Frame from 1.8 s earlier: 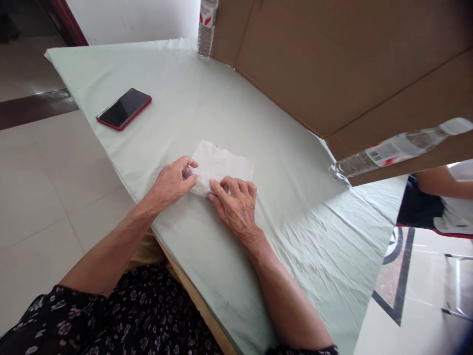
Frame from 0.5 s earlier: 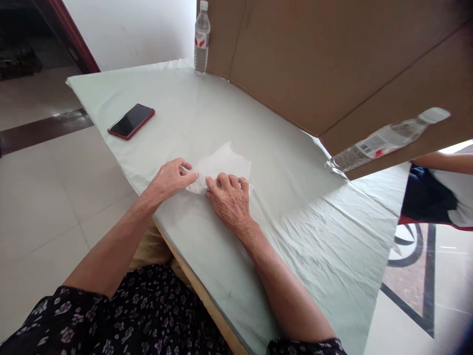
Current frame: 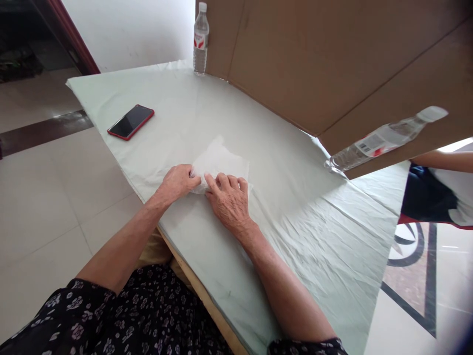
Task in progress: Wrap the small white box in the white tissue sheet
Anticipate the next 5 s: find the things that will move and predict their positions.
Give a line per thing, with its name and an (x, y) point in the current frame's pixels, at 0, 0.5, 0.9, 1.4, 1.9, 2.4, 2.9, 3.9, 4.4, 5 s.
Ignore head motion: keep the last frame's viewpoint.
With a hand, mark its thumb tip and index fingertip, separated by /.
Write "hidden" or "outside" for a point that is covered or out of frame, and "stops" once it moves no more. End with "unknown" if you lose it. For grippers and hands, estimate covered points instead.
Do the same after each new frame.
white tissue sheet: (220, 165) (222, 166) (224, 167) (228, 168) (230, 178) (231, 176) (232, 173) (222, 168) stops
small white box with red print: hidden hidden (210, 184) (215, 185) (220, 186) (222, 187) (223, 187) hidden hidden hidden
left hand: (196, 179)/(189, 181) (204, 176)/(201, 175) (208, 172)/(204, 174) (209, 180)/(216, 182) (215, 184)/(218, 186) (215, 185)/(219, 186) (216, 186)/(219, 189) (219, 184)/(217, 183) (215, 185)/(226, 177) (215, 185)/(225, 183)
right hand: (212, 189)/(206, 176) (215, 189)/(207, 182) (211, 195)/(212, 190) (217, 194)/(212, 191) (247, 181)/(249, 181) (233, 186)/(249, 173) (231, 184)/(248, 166) (227, 191)/(226, 162) (227, 173)/(230, 155) (224, 162)/(234, 156)

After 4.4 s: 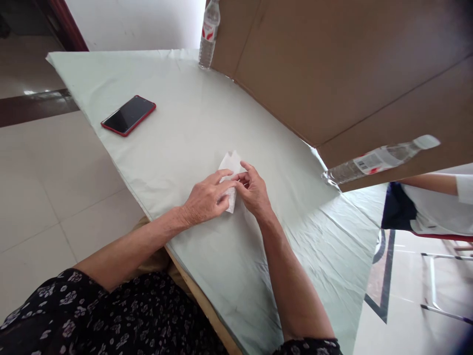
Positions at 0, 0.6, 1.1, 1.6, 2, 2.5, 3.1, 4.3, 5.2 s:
white tissue sheet: (231, 174) (230, 175) (232, 178) (228, 188) (227, 204) (222, 201) (230, 184) (228, 184) (228, 188)
small white box with red print: hidden hidden hidden hidden (226, 205) (221, 201) (228, 190) (227, 192) (228, 194)
left hand: (223, 194)/(235, 187) (222, 194)/(232, 193) (222, 194)/(231, 190) (221, 192)/(222, 173) (217, 197)/(224, 188) (216, 199)/(226, 187) (233, 182)/(228, 185) (231, 193)/(226, 173) (230, 200)/(228, 185)
right hand: (235, 182)/(237, 162) (232, 170)/(240, 162) (231, 165)/(232, 166) (231, 187)/(226, 188) (226, 211)/(220, 194) (228, 205)/(219, 192) (231, 181)/(235, 164) (238, 186)/(238, 184) (240, 183)/(230, 186)

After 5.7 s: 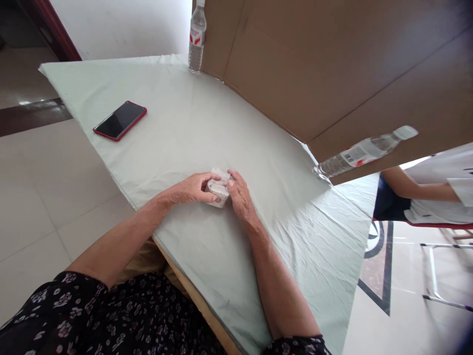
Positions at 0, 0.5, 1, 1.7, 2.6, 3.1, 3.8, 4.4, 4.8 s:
white tissue sheet: (219, 187) (219, 188) (219, 186) (221, 185) (215, 187) (215, 186) (210, 189) stops
left hand: (217, 199)/(223, 182) (218, 201)/(221, 187) (219, 196)/(220, 176) (221, 198)/(222, 166) (217, 181)/(218, 170) (213, 184)/(217, 167) (204, 171)/(207, 159) (207, 178)/(211, 160) (205, 176)/(209, 166)
right hand: (229, 181)/(217, 184) (229, 177)/(231, 170) (228, 177)/(226, 174) (230, 175)/(231, 169) (221, 181)/(216, 183) (213, 193)/(223, 172) (208, 200)/(219, 169) (208, 197)/(215, 175) (208, 197)/(214, 177)

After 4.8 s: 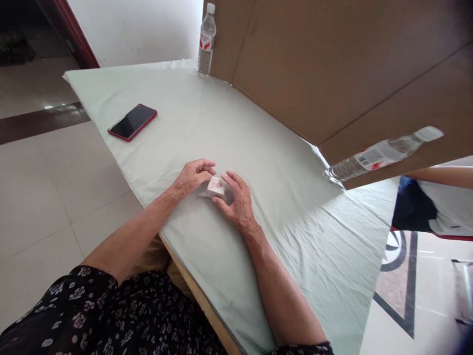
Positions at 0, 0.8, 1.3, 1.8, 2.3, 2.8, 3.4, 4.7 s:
white tissue sheet: (214, 188) (215, 188) (220, 186) (219, 187) (219, 188) (224, 193) (229, 187) (235, 178)
small white box with red print: (217, 187) (216, 186) (220, 185) (219, 186) (220, 188) (226, 194) (227, 193) (228, 190)
left hand: (211, 176)/(215, 167) (205, 171)/(210, 164) (212, 189)/(222, 164) (212, 187)/(221, 165) (217, 194)/(229, 168) (222, 198)/(232, 171) (223, 200)/(231, 168) (229, 193)/(229, 170)
right hand: (213, 197)/(220, 177) (216, 196)/(225, 172) (217, 195)/(226, 172) (224, 191)/(228, 177) (224, 190)/(222, 184) (237, 182)/(232, 183) (247, 177)/(242, 174) (254, 178)/(262, 171)

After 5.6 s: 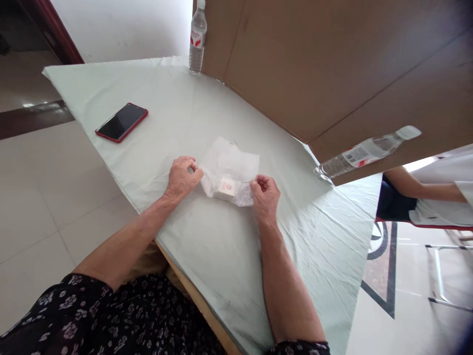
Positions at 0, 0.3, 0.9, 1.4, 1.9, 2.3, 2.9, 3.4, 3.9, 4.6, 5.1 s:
white tissue sheet: (228, 172) (226, 172) (224, 173) (219, 177) (221, 187) (223, 187) (222, 188) (222, 188) (222, 188) (222, 188) (227, 178)
small white box with red print: (226, 188) (226, 188) (226, 188) (225, 190) (272, 191) (277, 189) (277, 189) (262, 184) (222, 188) (223, 188) (226, 188)
left hand: (198, 171)/(196, 174) (196, 173)/(198, 165) (212, 172)/(212, 156) (209, 191)/(217, 177) (212, 205)/(219, 176) (209, 202)/(216, 174) (211, 201)/(219, 179) (210, 202)/(219, 173) (208, 201)/(220, 168) (201, 220)/(214, 201) (215, 189)/(215, 189)
right hand: (253, 181)/(255, 179) (242, 180)/(239, 175) (239, 183)/(236, 179) (229, 197)/(229, 185) (269, 190)/(279, 180) (226, 209)/(229, 192) (246, 198)/(253, 186) (258, 192)/(268, 178) (226, 199)/(228, 176) (224, 197)/(228, 176) (244, 193)/(237, 179)

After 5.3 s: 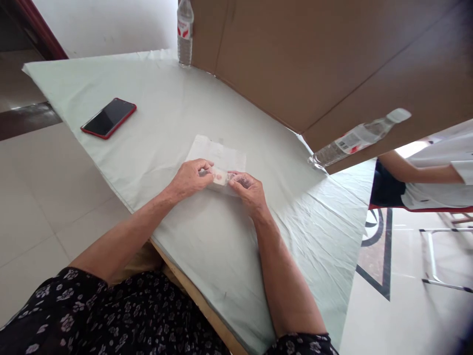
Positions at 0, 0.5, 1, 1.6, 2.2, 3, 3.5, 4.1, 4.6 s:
white tissue sheet: (219, 164) (218, 168) (218, 170) (216, 168) (213, 168) (221, 169) (228, 172) (229, 182) (227, 179)
small white box with red print: (220, 177) (218, 184) (216, 188) (212, 188) hidden hidden hidden (219, 190) (220, 190)
left hand: (217, 176)/(211, 178) (217, 182)/(211, 184) (214, 183)/(210, 186) (212, 182)/(210, 182) (189, 177)/(182, 162) (203, 176)/(197, 178) (207, 184)/(211, 182) (212, 188)/(218, 188) (212, 189)/(217, 192)
right hand: (229, 180)/(230, 183) (228, 186)/(232, 191) (228, 189)/(232, 193) (218, 190)/(214, 188) (210, 195)/(204, 185) (209, 193)/(204, 187) (210, 198)/(207, 192) (246, 191)/(247, 187) (229, 188)/(245, 174)

